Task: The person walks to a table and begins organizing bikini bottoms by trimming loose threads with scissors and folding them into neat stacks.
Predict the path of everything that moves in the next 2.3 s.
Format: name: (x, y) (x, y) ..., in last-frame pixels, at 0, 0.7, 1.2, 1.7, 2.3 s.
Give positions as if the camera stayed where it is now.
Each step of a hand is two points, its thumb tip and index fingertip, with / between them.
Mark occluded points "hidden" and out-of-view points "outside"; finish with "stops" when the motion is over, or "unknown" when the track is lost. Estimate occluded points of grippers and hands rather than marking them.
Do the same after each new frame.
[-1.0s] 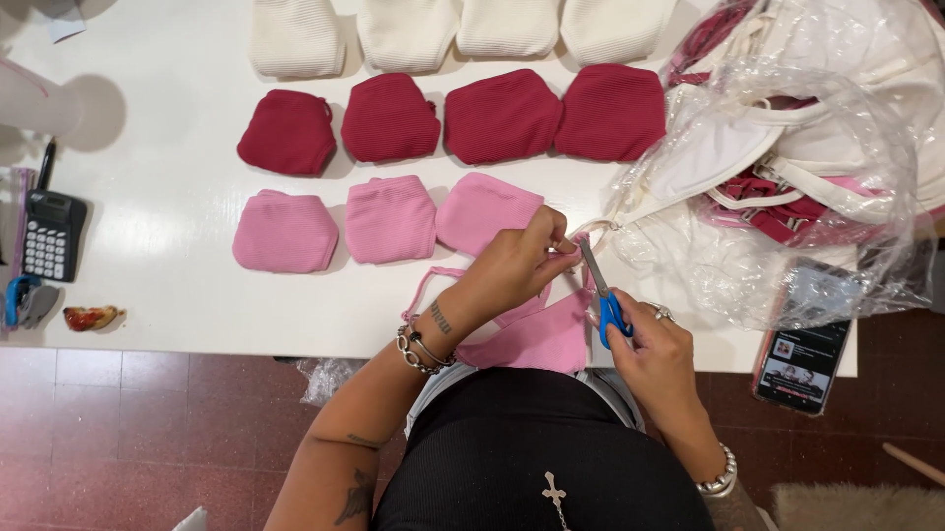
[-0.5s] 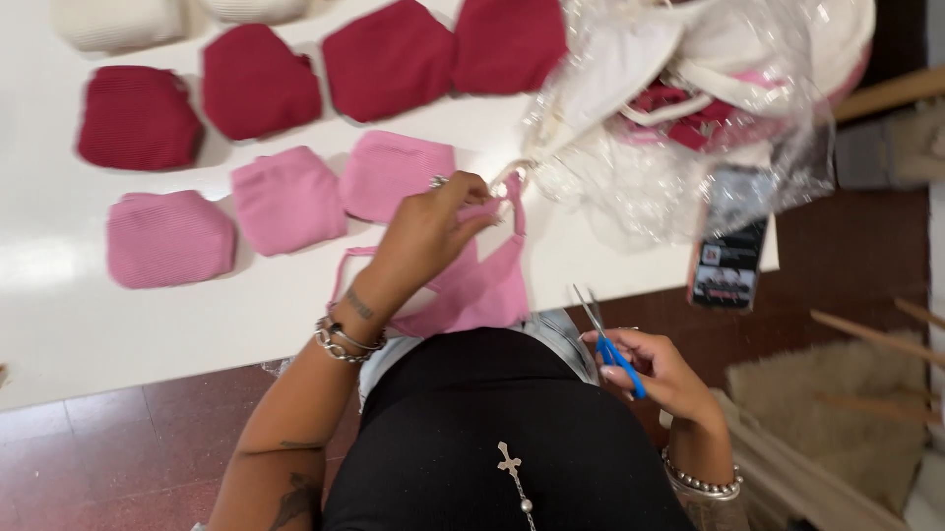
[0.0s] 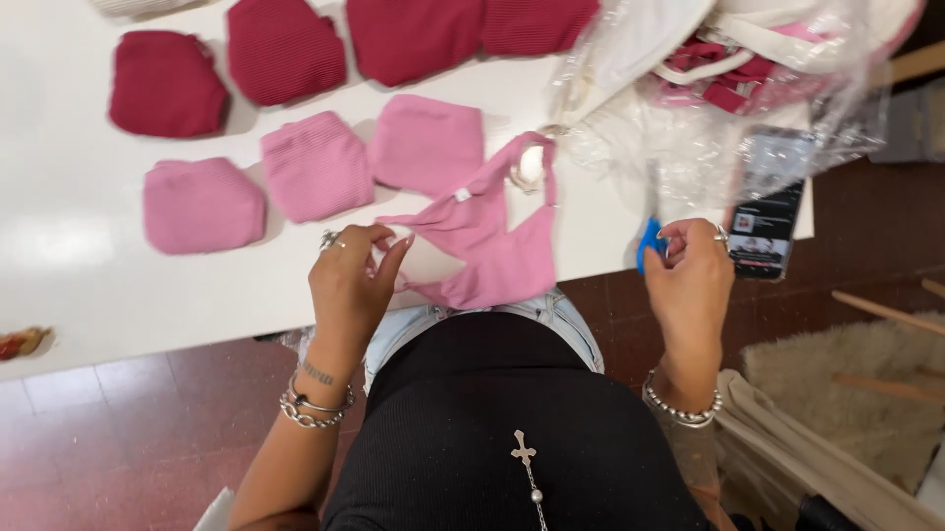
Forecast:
blue-handled scissors: (653, 229) (609, 257) stops
pink bikini bottom with thin straps: (487, 243) (485, 262) (417, 269) (417, 281) (466, 277)
left hand: (409, 243)/(392, 233) (359, 260)/(360, 252) (256, 226)/(242, 227) (266, 230)/(255, 212) (519, 288)/(521, 246)
right hand: (646, 252)/(667, 239) (562, 173)/(556, 166) (601, 216)/(595, 184) (599, 221)/(599, 187) (543, 221)/(552, 187)

